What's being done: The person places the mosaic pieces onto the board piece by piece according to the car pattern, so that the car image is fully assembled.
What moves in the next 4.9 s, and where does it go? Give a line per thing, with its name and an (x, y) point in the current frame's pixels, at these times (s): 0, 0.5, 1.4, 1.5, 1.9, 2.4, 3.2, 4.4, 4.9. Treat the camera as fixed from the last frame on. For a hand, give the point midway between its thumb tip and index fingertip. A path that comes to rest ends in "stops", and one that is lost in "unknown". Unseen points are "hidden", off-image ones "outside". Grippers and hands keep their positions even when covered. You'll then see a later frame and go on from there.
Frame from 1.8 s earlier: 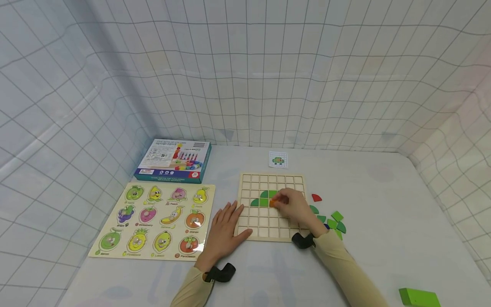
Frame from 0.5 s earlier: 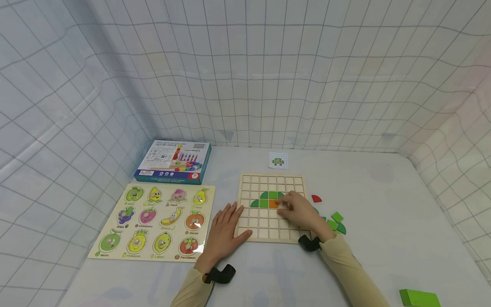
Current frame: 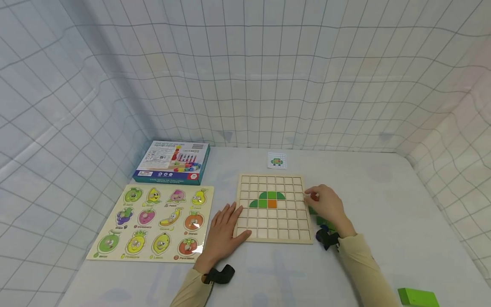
red quarter-circle mosaic tile: (315, 197) (314, 197) (318, 201) (318, 201) (316, 199) (294, 202) (282, 203) stops
right hand: (297, 196) (305, 198) (308, 203) (309, 203) (306, 201) (284, 203) (273, 204) (276, 206) (281, 204)

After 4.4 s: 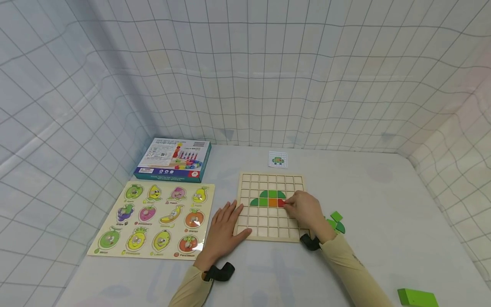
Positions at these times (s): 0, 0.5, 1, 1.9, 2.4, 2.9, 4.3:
right hand: (276, 205) (282, 203) (312, 198) (305, 210) (305, 210) (303, 209) (308, 208)

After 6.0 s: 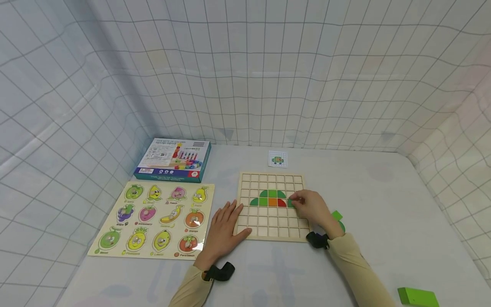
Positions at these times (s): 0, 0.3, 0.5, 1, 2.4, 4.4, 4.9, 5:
dark green quarter-circle mosaic tile: hidden hidden hidden hidden (322, 218) (303, 217) (267, 211) (262, 210)
right hand: (283, 202) (283, 202) (283, 202) (284, 204) (311, 219) (295, 218) (261, 214) (256, 212)

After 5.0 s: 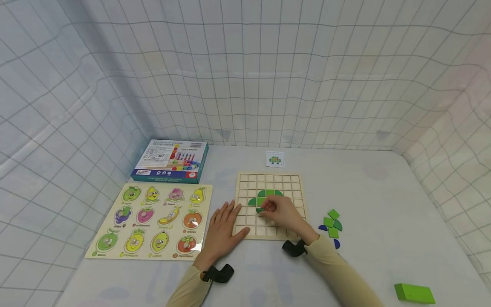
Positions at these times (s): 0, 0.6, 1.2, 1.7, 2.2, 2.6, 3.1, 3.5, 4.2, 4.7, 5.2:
right hand: (254, 212) (245, 209) (245, 211) (246, 211) (276, 207) (311, 208) (325, 215) (326, 217) (324, 213) (323, 213) (317, 210)

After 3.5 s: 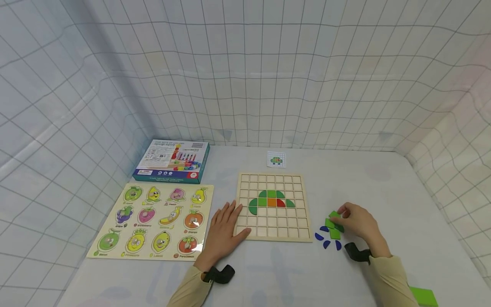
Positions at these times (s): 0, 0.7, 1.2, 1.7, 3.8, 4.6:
light green square mosaic tile: (335, 215) (332, 213) (332, 213) (327, 212) (262, 210) (262, 211)
right hand: (327, 218) (325, 214) (324, 214) (318, 211) (255, 210) (276, 212)

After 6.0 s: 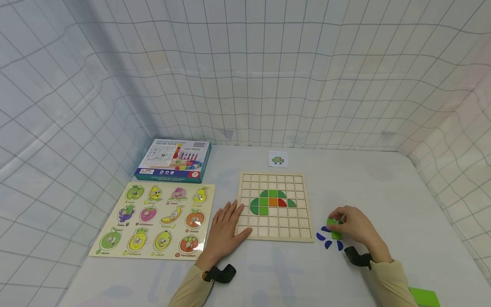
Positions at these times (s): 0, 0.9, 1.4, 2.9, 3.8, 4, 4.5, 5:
light green square mosaic tile: (332, 223) (332, 222) (332, 221) (278, 211) (273, 211) stops
right hand: (320, 225) (321, 222) (321, 222) (270, 211) (267, 210) (267, 211) (270, 212) (308, 210)

